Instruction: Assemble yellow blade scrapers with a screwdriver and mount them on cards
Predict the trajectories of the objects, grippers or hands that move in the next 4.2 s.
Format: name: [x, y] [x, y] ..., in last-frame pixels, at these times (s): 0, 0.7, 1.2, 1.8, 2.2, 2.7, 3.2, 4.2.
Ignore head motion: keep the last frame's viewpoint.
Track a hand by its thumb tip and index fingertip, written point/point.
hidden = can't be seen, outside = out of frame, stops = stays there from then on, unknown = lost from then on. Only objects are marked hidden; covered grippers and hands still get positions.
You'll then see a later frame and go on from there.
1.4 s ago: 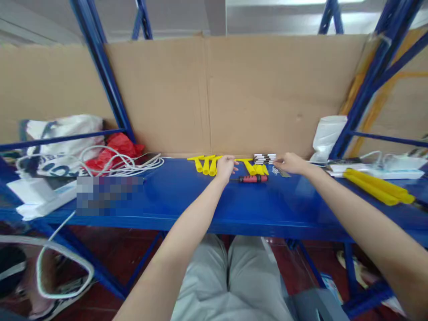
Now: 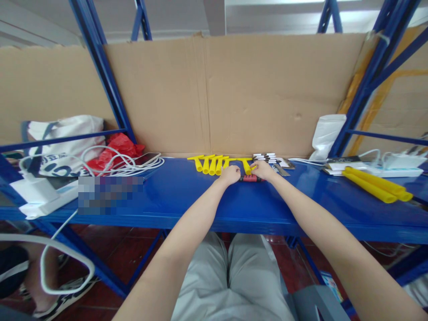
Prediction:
yellow T-shaped scraper handle: [246, 166] [244, 165] [243, 164] [242, 164] [245, 163] [252, 156] [266, 152] [257, 157]
left hand: [237, 171]/[241, 172] [245, 167]/[247, 168] [248, 171]/[250, 171] [246, 171]/[248, 168] [247, 166]/[249, 162] [251, 166]/[258, 161] [256, 174]/[265, 167] [251, 173]/[259, 163]
right hand: [252, 172]/[248, 168] [249, 167]/[246, 163] [251, 172]/[243, 171] [253, 172]/[244, 166] [251, 169]/[242, 162] [256, 153]/[256, 153] [273, 144]/[273, 146] [260, 148]/[264, 151]

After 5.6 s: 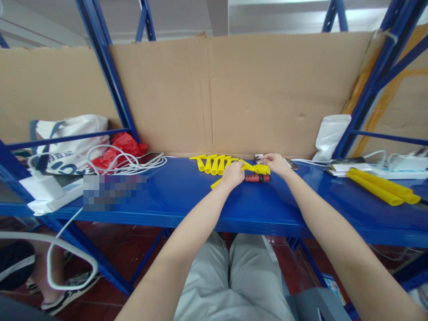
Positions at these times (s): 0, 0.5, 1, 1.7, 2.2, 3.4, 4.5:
silver scraper blade: hidden hidden hidden hidden [286, 171] [250, 163] [253, 164]
right hand: [263, 161]/[261, 162] [278, 167]/[286, 167] unknown

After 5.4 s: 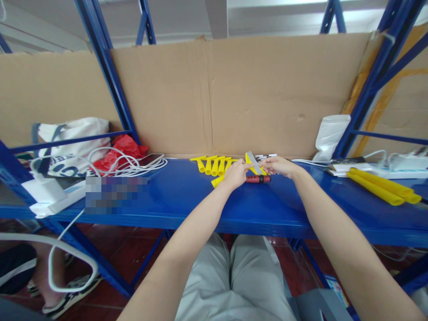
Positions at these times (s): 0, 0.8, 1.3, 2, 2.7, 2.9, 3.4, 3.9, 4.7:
yellow blade clamp plate: hidden hidden hidden hidden [268, 168] [268, 163] [261, 156] [258, 166] [255, 167]
left hand: [246, 170]/[254, 165] [248, 171]/[255, 164] [255, 174]/[263, 165] [250, 170]/[254, 161] [249, 172]/[254, 163] stops
right hand: [260, 166]/[260, 168] [253, 166]/[263, 167] [256, 162]/[260, 165] [269, 170]/[264, 167] [269, 170]/[263, 169] [270, 164]/[266, 163] [261, 154]/[263, 158] [255, 163]/[254, 165] [255, 163]/[256, 163]

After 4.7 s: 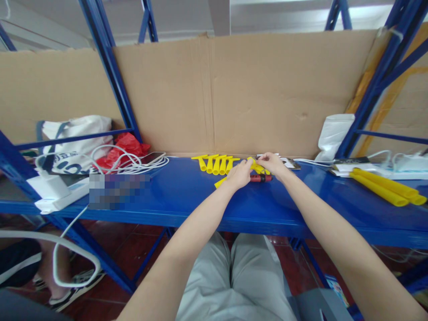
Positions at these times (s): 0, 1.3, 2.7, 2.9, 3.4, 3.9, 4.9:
left hand: [250, 170]/[253, 164] [251, 173]/[255, 167] [252, 173]/[256, 168] [252, 173]/[256, 168] [253, 173]/[257, 169] [255, 173]/[258, 171] [255, 173]/[260, 165]
right hand: [257, 162]/[257, 162] [282, 173]/[280, 172] [277, 171]/[276, 173] [272, 166]/[270, 168] [258, 164]/[257, 165] stops

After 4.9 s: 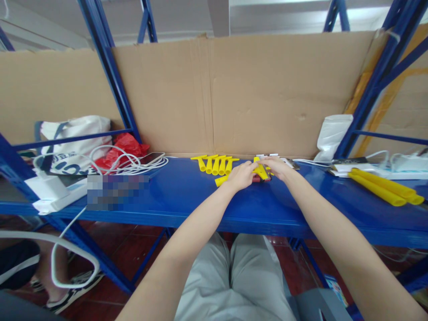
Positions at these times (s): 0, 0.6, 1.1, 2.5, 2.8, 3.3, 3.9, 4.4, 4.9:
yellow T-shaped scraper handle: [240, 175] [239, 176] [234, 177] [235, 177] [236, 175] [236, 175] [232, 167] [235, 180] [234, 181]
yellow blade clamp plate: [261, 169] [260, 170] [256, 168] [256, 169] [258, 167] [258, 166] [234, 142] [240, 160] [242, 161]
left hand: [254, 173]/[259, 166] [254, 173]/[256, 161] [246, 173]/[250, 167] [247, 174]/[252, 168] [249, 171]/[253, 164] [249, 168]/[254, 159] [238, 149]/[237, 151] [244, 166]/[243, 164] [244, 167]/[244, 165]

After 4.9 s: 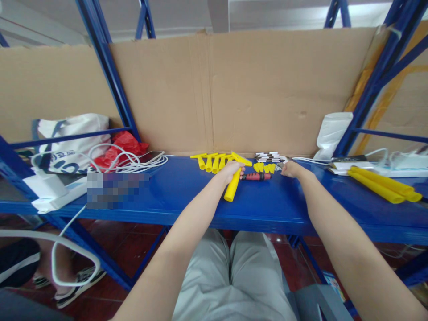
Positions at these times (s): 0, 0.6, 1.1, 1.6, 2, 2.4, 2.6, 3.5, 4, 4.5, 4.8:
yellow blade clamp plate: [241, 160] [245, 160] [245, 160] [247, 161] [243, 156] [244, 155] [244, 155] [233, 156] [232, 156] [232, 157] [235, 161]
red and black screwdriver: [255, 177] [255, 177] [255, 177] [255, 177] [255, 177] [255, 177] [255, 177] [254, 177] [254, 170] [266, 156] [277, 149]
right hand: [281, 172]/[280, 175] [256, 161]/[257, 166] [252, 164]/[254, 168] [251, 163]/[255, 168] [249, 155]/[252, 156] [248, 155]/[253, 160] [249, 155]/[255, 160] [255, 182]/[262, 179] [253, 171]/[255, 171] [271, 137]/[272, 147] [290, 130]/[283, 139]

